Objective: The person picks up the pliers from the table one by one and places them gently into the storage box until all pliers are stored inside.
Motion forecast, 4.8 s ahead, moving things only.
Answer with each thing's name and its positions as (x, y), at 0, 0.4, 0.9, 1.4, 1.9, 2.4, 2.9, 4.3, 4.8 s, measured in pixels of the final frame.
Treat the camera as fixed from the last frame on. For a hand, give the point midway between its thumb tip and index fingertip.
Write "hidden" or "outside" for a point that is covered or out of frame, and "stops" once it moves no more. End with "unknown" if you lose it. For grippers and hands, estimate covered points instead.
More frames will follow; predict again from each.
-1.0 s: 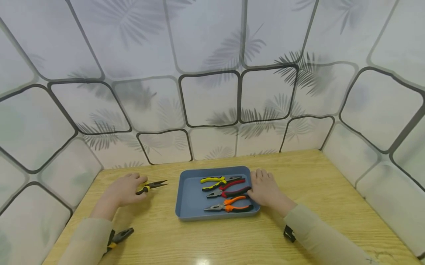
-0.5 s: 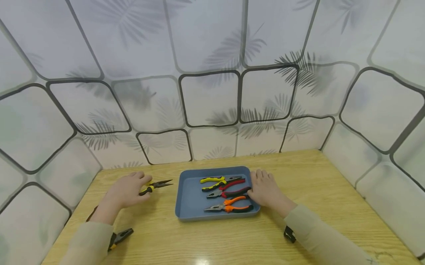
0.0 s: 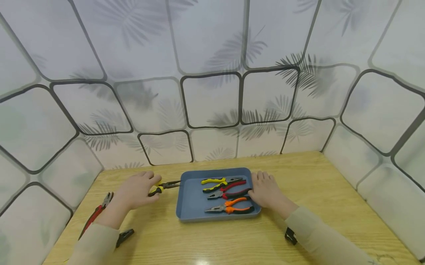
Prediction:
yellow and black needle-nose pliers: (160, 188) (168, 188) (176, 190) (185, 191) (193, 193) (201, 195) (206, 196) (210, 204) (211, 204)
left hand: (160, 188) (167, 188) (174, 191) (183, 191) (192, 193) (199, 195) (203, 197) (206, 191) (201, 191)

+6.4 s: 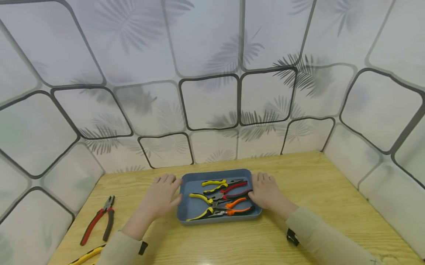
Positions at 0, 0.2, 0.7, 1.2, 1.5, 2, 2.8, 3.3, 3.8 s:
left hand: (182, 189) (180, 189) (173, 191) (167, 193) (164, 193) (157, 195) (145, 196) (140, 197) (135, 197)

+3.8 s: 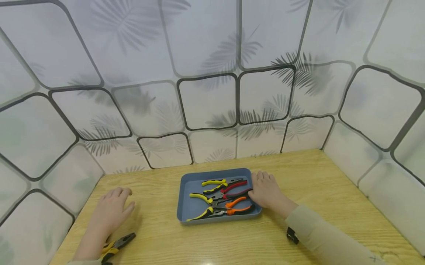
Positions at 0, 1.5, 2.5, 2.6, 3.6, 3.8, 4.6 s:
left hand: (134, 198) (114, 199) (107, 208) (107, 209) (108, 218) (107, 219) (107, 222)

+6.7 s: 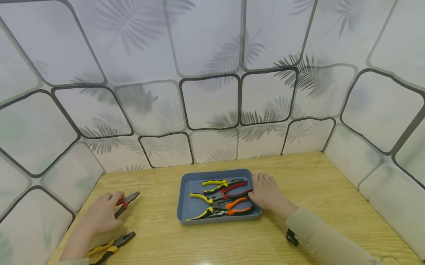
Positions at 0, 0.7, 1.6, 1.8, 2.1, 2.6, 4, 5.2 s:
red and black combination pliers: (122, 203) (127, 202) (136, 200) (138, 200) (142, 199) (146, 198) (160, 194) (176, 195)
left hand: (123, 208) (128, 208) (137, 206) (139, 205) (141, 204) (145, 202) (158, 196) (173, 199)

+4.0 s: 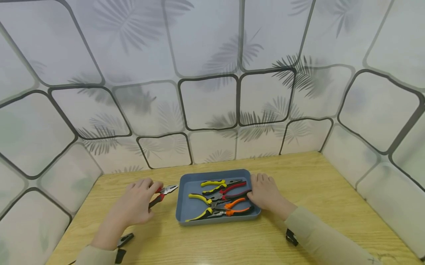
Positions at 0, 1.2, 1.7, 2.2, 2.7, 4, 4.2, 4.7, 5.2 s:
red and black combination pliers: (159, 195) (175, 195) (180, 195) (187, 195) (193, 194) (205, 194) (207, 195) stops
left hand: (157, 197) (172, 199) (177, 199) (185, 199) (191, 197) (204, 195) (206, 197) stops

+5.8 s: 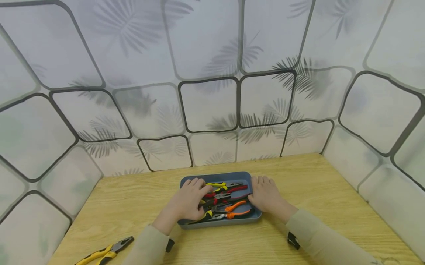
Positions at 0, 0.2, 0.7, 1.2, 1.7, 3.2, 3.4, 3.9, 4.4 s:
left hand: (208, 199) (207, 199) (206, 199) (203, 200) (201, 200) (186, 201) (183, 202) (178, 203) (173, 205)

